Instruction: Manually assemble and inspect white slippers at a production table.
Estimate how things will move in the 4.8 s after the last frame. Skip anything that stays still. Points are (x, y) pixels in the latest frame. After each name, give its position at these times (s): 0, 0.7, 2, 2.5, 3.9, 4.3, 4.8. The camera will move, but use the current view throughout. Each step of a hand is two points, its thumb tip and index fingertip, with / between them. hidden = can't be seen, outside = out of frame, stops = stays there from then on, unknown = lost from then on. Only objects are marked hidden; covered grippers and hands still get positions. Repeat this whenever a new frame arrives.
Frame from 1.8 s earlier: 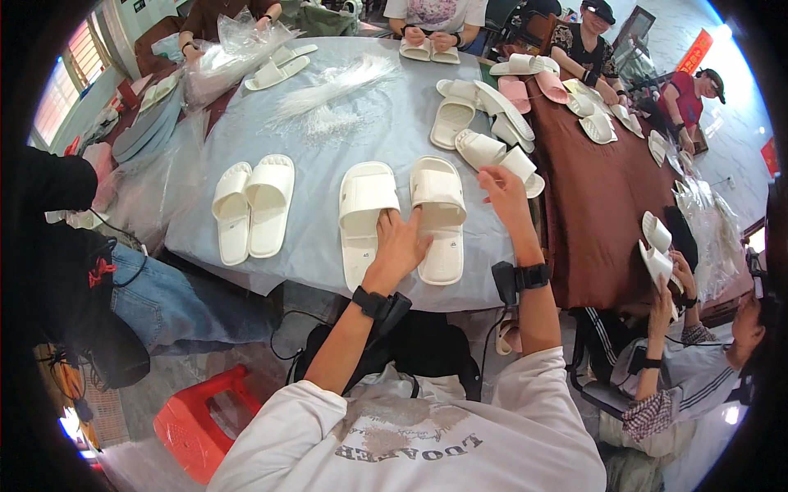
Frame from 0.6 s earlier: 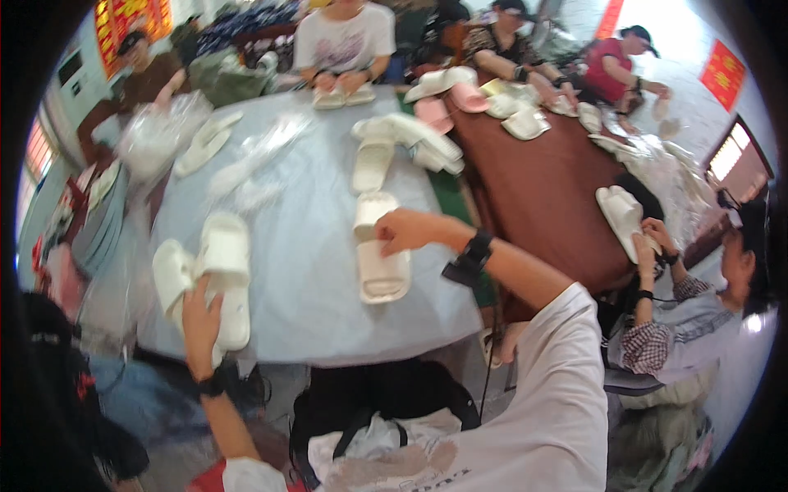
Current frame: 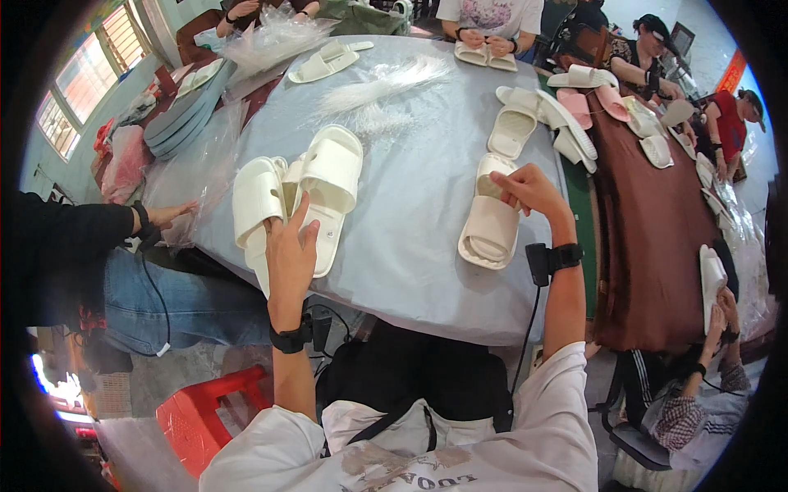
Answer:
white slipper: (259, 221) (263, 237) (263, 237) (263, 237) hidden hidden hidden
white slipper: (327, 194) (224, 142) stops
white slipper: (496, 182) (493, 183) (474, 178) (475, 172) (476, 174) (429, 135) (459, 159)
white slipper: (489, 226) (494, 227) (492, 220) (491, 228) (491, 219) (486, 204) (463, 207)
thin clear plastic tie: hidden hidden (451, 141) (516, 201) (502, 186) (493, 190) hidden
left hand: (313, 225)/(304, 197) outside (451, 146)/(451, 140) (503, 203)/(508, 198) (479, 198)/(474, 152) (439, 139)/(404, 122) (449, 151)/(444, 140)
right hand: (492, 174)/(507, 202) (524, 173)/(515, 194) (497, 187)/(498, 177) (492, 198)/(491, 190) (507, 187)/(504, 183) (492, 190)/(497, 191) (482, 199)/(477, 165)

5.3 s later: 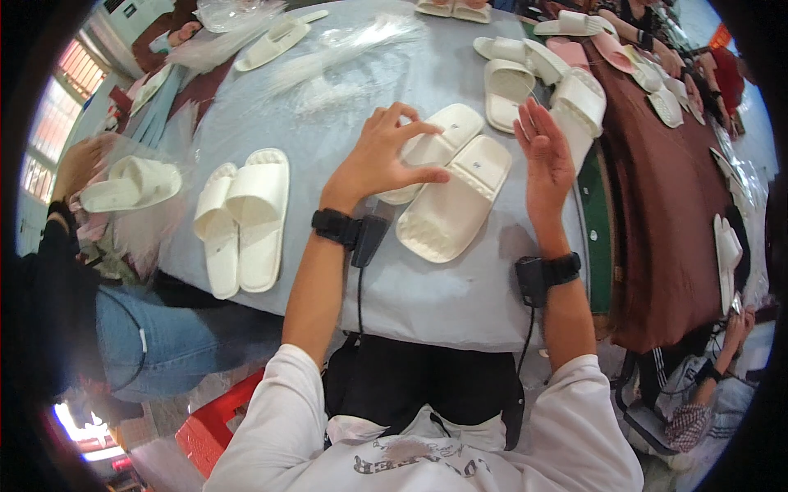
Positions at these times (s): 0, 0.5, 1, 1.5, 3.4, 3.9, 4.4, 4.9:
white slipper: (433, 145) (443, 140) (442, 189) (436, 190) (437, 182) stops
white slipper: (453, 200) (453, 200) (453, 200) (453, 200) (453, 200) (453, 200) (452, 249) (455, 245)
thin clear plastic tie: hidden hidden (499, 161) (447, 169) hidden hidden (474, 224) (420, 250)
left hand: (443, 178)/(435, 132) (449, 201)/(442, 181) (406, 176)/(398, 185) (387, 206)/(388, 195) (361, 161)/(358, 169) (372, 164)/(366, 170) (393, 243)/(392, 232) (413, 269)/(415, 263)
right hand: (543, 137)/(537, 106) (555, 145)/(552, 120) (510, 166)/(504, 161) (459, 189)/(459, 187) (567, 160)/(566, 156) (532, 225)/(525, 218) (485, 237)/(480, 235) (470, 229)/(453, 221)

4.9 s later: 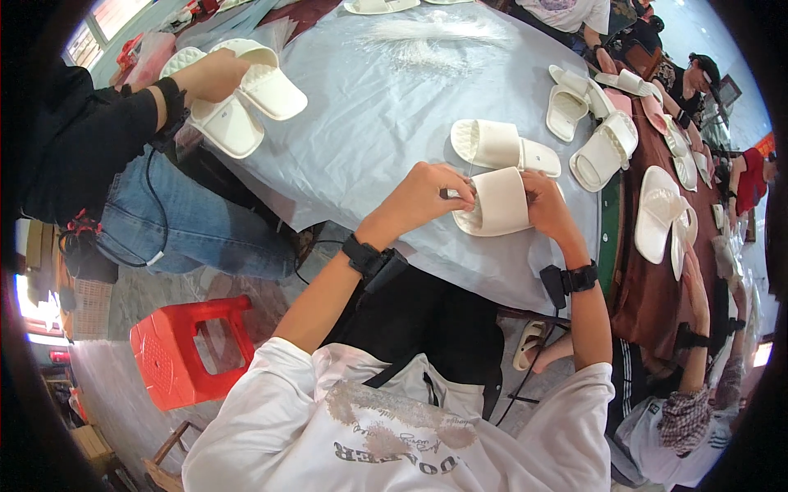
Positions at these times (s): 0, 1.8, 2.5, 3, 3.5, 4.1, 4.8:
white slipper: (655, 214) (655, 214) (655, 214) (655, 214) (655, 214) (655, 214) (628, 211)
thin clear plastic tie: (474, 197) (461, 170) (461, 173) (462, 174) (459, 170) (466, 181) hidden
left hand: (469, 206)/(472, 201) (454, 175)/(455, 168) (456, 172)/(458, 171) (458, 176)/(459, 171) (452, 172)/(454, 169) (459, 184)/(460, 178) (524, 235)/(539, 189)
right hand: (515, 199)/(504, 187) (473, 176)/(465, 162) (464, 179)/(469, 174) (468, 178)/(469, 173) (469, 180)/(466, 170) (472, 184)/(483, 171) (642, 205)/(659, 200)

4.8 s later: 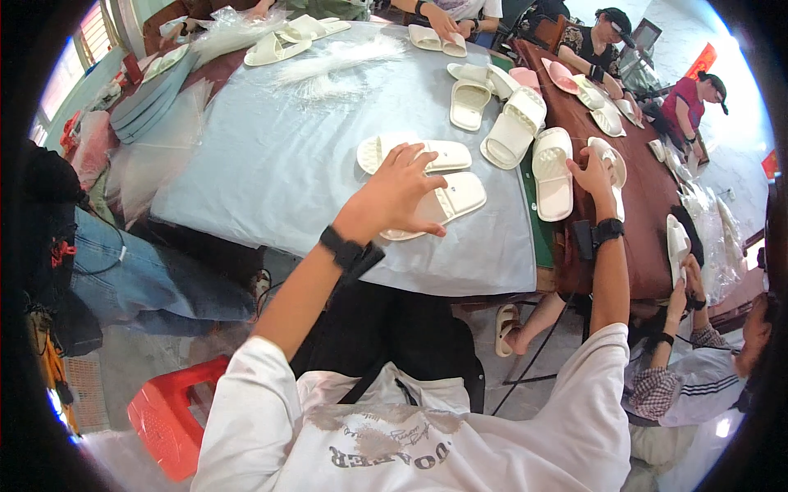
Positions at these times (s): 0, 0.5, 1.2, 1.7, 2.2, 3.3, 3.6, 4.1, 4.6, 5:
white slipper: (412, 153) (355, 150) (234, 137) stops
white slipper: (431, 204) (359, 188) (232, 181) (223, 173) stops
white slipper: (553, 173) (558, 159) (297, 151) (278, 146) (291, 160) stops
white slipper: (609, 172) (593, 154) (319, 115) (329, 129) (328, 135) stops
white slipper: (507, 141) (507, 141) (507, 141) (507, 141) (496, 148) (446, 224) (402, 186) (391, 153) stops
white slipper: (526, 108) (526, 108) (526, 108) (526, 108) (519, 116) (516, 140) (453, 186) (450, 184) stops
left hand: (443, 225)/(444, 179) (327, 193)/(333, 172) (231, 175)/(245, 163) (351, 179)/(357, 177) (458, 159)/(462, 151) (411, 212)/(440, 188) (393, 167)/(422, 162) (297, 81)/(299, 79) (302, 90)/(299, 85) (302, 86)/(298, 84)
right hand: (567, 164)/(583, 153) (585, 149)/(589, 152) (311, 122)/(321, 123) (430, 97)/(433, 92) (498, 133)/(517, 125) (520, 135)/(524, 121) (456, 169)/(450, 146) (463, 153)/(450, 151) stops

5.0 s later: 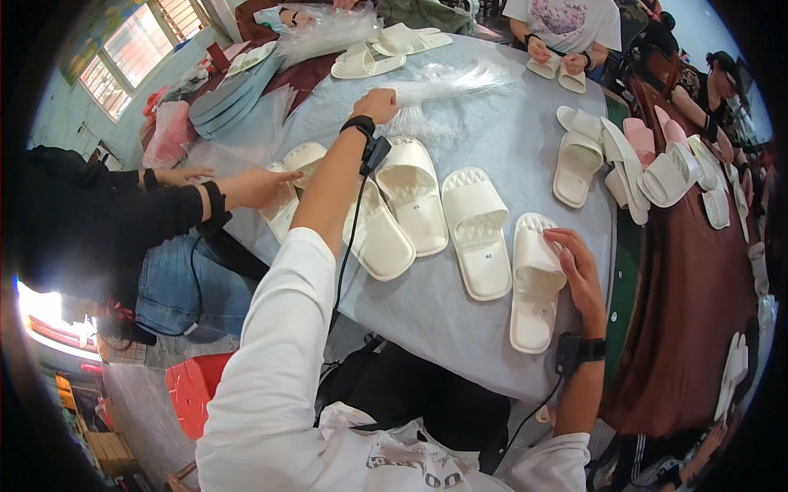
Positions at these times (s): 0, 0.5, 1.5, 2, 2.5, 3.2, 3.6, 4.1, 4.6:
white slipper: (536, 282) (535, 286) (539, 294) (539, 294) (567, 270) (551, 257) (556, 253) (557, 253) (545, 248)
thin clear plastic tie: (399, 103) (409, 29) (558, 280) (560, 280) (572, 240) (544, 230) (546, 228) (549, 226) (546, 217)
left hand: (396, 110)/(391, 106) (404, 12)/(403, 16) (542, 296)/(531, 286) (527, 315)/(525, 301) (560, 221)/(546, 206) (523, 212)/(532, 201) (532, 209)/(530, 200) (539, 211)/(541, 205) (532, 201)/(535, 200)
right hand: (560, 251)/(549, 239) (559, 244)/(548, 237) (631, 213)/(622, 202) (612, 247)/(595, 261) (581, 264)/(587, 283) (553, 248)/(555, 248) (552, 239)/(555, 239) (558, 242)/(561, 242) (553, 251)/(554, 243)

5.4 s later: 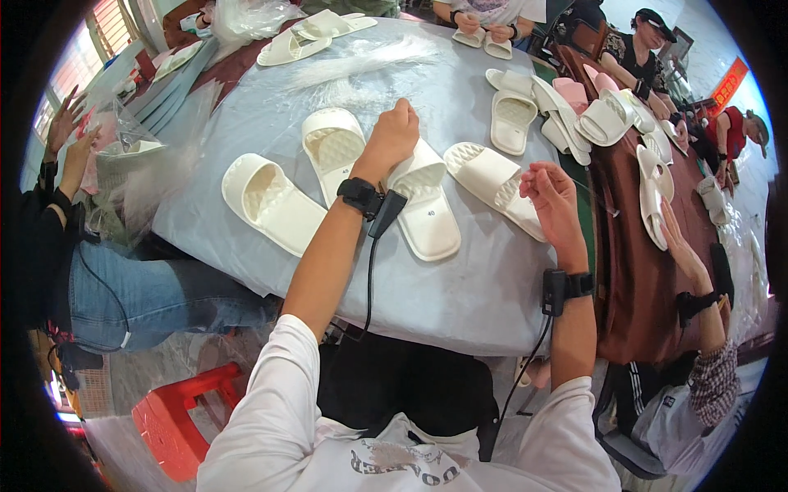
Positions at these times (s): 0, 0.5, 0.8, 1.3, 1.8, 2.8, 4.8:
white slipper: (422, 199) (436, 231) (488, 219) (476, 217) (470, 218) (471, 221) (497, 239)
thin clear plastic tie: (523, 176) (532, 170) (534, 170) (538, 185) (514, 184) (465, 184) (505, 167)
left hand: (413, 112)/(411, 114) (455, 157)/(458, 162) (465, 150)/(468, 156) (452, 126)/(455, 133) (415, 119)/(415, 124) (425, 183)/(436, 175) (502, 165)/(504, 141)
right hand: (545, 172)/(531, 169) (548, 168)/(535, 161) (551, 164)/(544, 153) (552, 206)/(554, 203) (482, 204)/(483, 201) (478, 200)/(483, 201) (504, 181)/(504, 171)

